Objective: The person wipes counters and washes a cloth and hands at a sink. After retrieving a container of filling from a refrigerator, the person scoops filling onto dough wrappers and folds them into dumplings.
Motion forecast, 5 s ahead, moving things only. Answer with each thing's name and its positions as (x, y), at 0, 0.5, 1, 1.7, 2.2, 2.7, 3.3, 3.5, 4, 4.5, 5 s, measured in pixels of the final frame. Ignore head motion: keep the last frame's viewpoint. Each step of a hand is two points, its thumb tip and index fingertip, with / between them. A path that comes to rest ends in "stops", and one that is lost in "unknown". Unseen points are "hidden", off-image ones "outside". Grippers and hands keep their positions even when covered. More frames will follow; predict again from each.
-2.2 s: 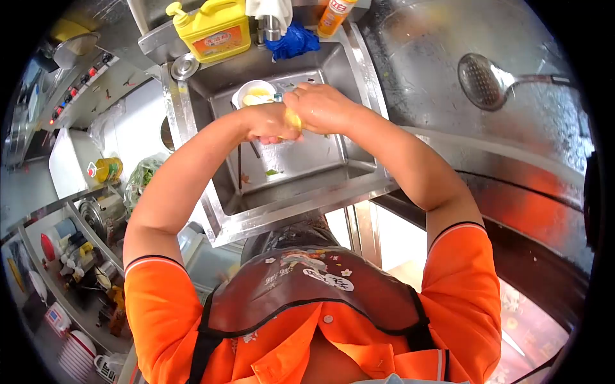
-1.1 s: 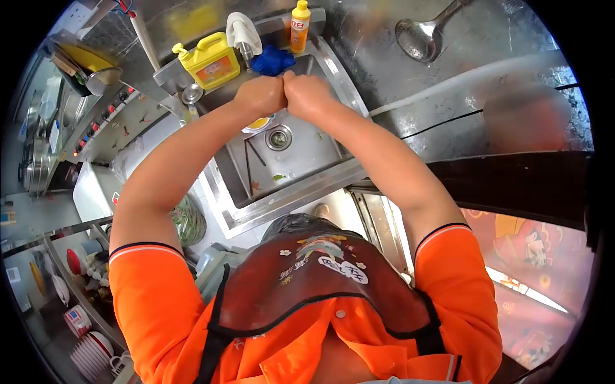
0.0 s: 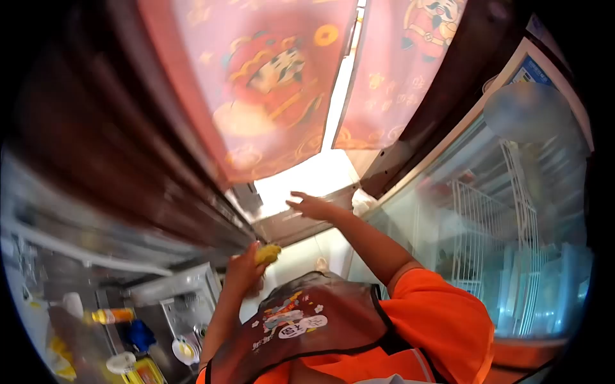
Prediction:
yellow cloth: (267, 254) (265, 127) (269, 53) (273, 44) (295, 36) (328, 25) (341, 16) (345, 16) (344, 11) stops
red printed door curtain panel: (264, 86) (240, 18) (224, 15) hidden hidden hidden hidden hidden hidden hidden hidden
red printed door curtain panel: (399, 67) (399, 67) (415, 42) (422, 54) hidden hidden hidden hidden hidden hidden hidden
left hand: (268, 263)/(259, 246) (301, 115)/(297, 111) (262, 49)/(266, 53) (269, 42)/(271, 43) (293, 34)/(294, 37) (325, 22)/(327, 25) (342, 14)/(344, 16) (343, 14)/(346, 16) (346, 4)/(350, 7) (347, 2)/(350, 4) (346, 11)/(348, 14)
right hand: (286, 204)/(285, 197) (271, 75)/(263, 69) (360, 17)/(354, 17) (374, 9)/(380, 10) (381, 11)/(384, 12) (336, 17)/(338, 23) (343, 11)/(346, 17) (352, 10)/(356, 15) (346, 7)/(347, 11) (355, 7)/(355, 9) (342, 6)/(344, 6)

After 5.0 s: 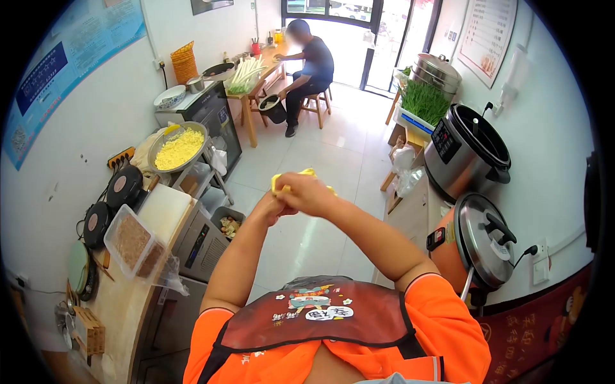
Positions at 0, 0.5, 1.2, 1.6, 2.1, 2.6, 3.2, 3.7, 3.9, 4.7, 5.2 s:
yellow cloth: (300, 179) (283, 184) (260, 198) (260, 213) (262, 221) (286, 225) (223, 243) (220, 241) (232, 242) (210, 228) (183, 224)
left hand: (289, 182)/(294, 185) (250, 163)/(266, 158) (247, 174)/(254, 151) (248, 187)/(254, 169) (244, 202)/(255, 195) (249, 216)/(259, 209) (225, 223)/(242, 213) (218, 208)/(231, 209) (230, 245)/(233, 231) (229, 205)/(246, 200) (193, 189)/(241, 181)
right hand: (286, 189)/(288, 183) (319, 166)/(326, 165) (316, 81)/(324, 58) (313, 74)/(314, 68) (430, 21)/(408, 6) (315, 229)/(315, 236) (448, 247)/(433, 240) (263, 229)/(265, 222) (265, 236)/(267, 228) (539, 347)/(562, 311) (230, 232)/(222, 208)

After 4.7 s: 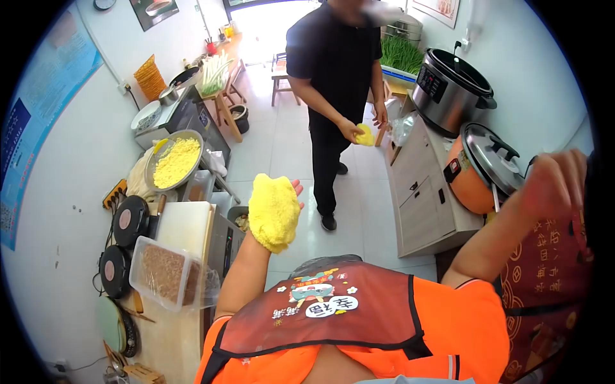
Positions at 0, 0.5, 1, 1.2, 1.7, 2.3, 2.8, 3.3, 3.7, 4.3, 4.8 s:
yellow cloth: (273, 212) (273, 203) (240, 228) (214, 241) (194, 280) (214, 367) outside outside outside hidden hidden
left hand: (274, 186)/(288, 177) (269, 162)/(320, 140) (224, 205)/(250, 177) (198, 226)/(212, 196) (190, 257)/(190, 240) (206, 341)/(212, 334) outside outside (287, 383)/(284, 383) (303, 206)/(295, 202) (271, 147)/(265, 148)
right hand: (581, 181)/(581, 148) (317, 199)/(298, 178) (251, 204)/(224, 187) (223, 205)/(195, 203) (201, 243)/(187, 233) (204, 334)/(212, 342) outside (272, 372)/(274, 367) (281, 320)/(281, 316) (383, 75)/(378, 76) (285, 21)/(282, 29)

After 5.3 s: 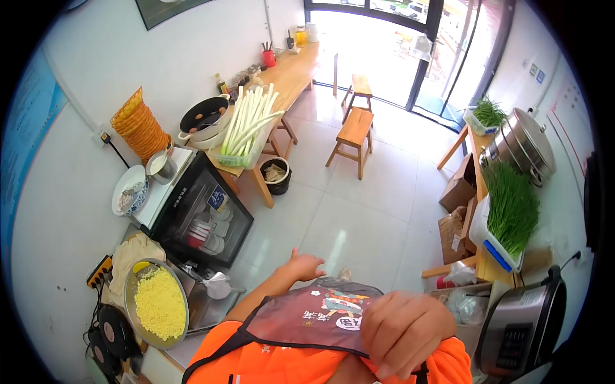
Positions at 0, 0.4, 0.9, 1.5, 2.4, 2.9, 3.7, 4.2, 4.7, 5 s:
small tissue pack: (258, 81) (258, 81) (258, 81) (258, 81) (287, 60) (324, 46) (276, 69) (270, 79) stops
beige paper tissue: hidden hidden hidden hidden hidden (336, 22) outside outside outside (362, 2)
left hand: (322, 273)/(319, 263) (306, 213)/(303, 214) (316, 105)/(314, 103) (278, 84)/(264, 92) (289, 66)/(279, 60) (321, 52)/(318, 40) (282, 73)/(271, 67) (283, 81)/(273, 77) (309, 76)/(302, 75) (319, 88)/(313, 86)
right hand: (400, 377)/(387, 364) (379, 149)/(376, 151) (392, 193)/(392, 198) (402, 139)/(402, 144) (347, 68)/(347, 66) (344, 21)/(342, 21) (329, 0)/outside outside outside (388, 11)/(380, 8)

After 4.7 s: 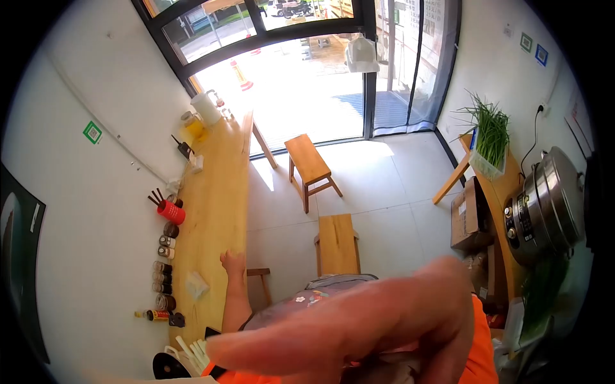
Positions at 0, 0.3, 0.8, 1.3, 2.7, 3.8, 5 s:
beige paper tissue: (163, 380) (321, 378) outside (446, 334) hidden hidden hidden
left hand: (241, 253)/(230, 249) (265, 253)/(254, 248) (316, 245)/(310, 237) (441, 312)/(452, 305) outside outside outside
right hand: outside (482, 366)/(453, 378) outside (452, 344)/(459, 340) unknown

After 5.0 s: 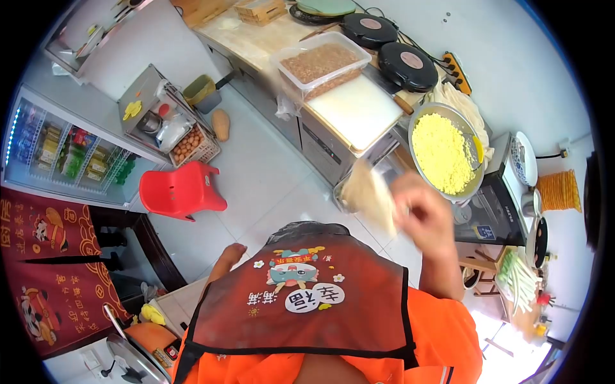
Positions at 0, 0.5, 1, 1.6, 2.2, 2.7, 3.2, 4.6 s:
yellow cloth: (133, 109) (133, 109) (133, 109) (130, 109) (122, 127) (121, 152) (111, 133) (125, 95)
clear plastic container of pale filling: hidden hidden hidden hidden hidden (40, 208) (40, 208) (123, 166)
left hand: (247, 251)/(245, 250) (252, 254)/(251, 256) (208, 247)/(209, 252) (175, 198)/(178, 203) (106, 143)/(113, 138) (95, 158)/(93, 146) (87, 120)/(89, 116) (103, 155)/(113, 155)
right hand: (394, 222)/(393, 214) (354, 192)/(360, 189) (194, 134)/(201, 140) (126, 105)/(133, 101) (109, 115)/(107, 116) (98, 146)/(91, 150) (100, 117)/(96, 135) (128, 119)/(130, 123)

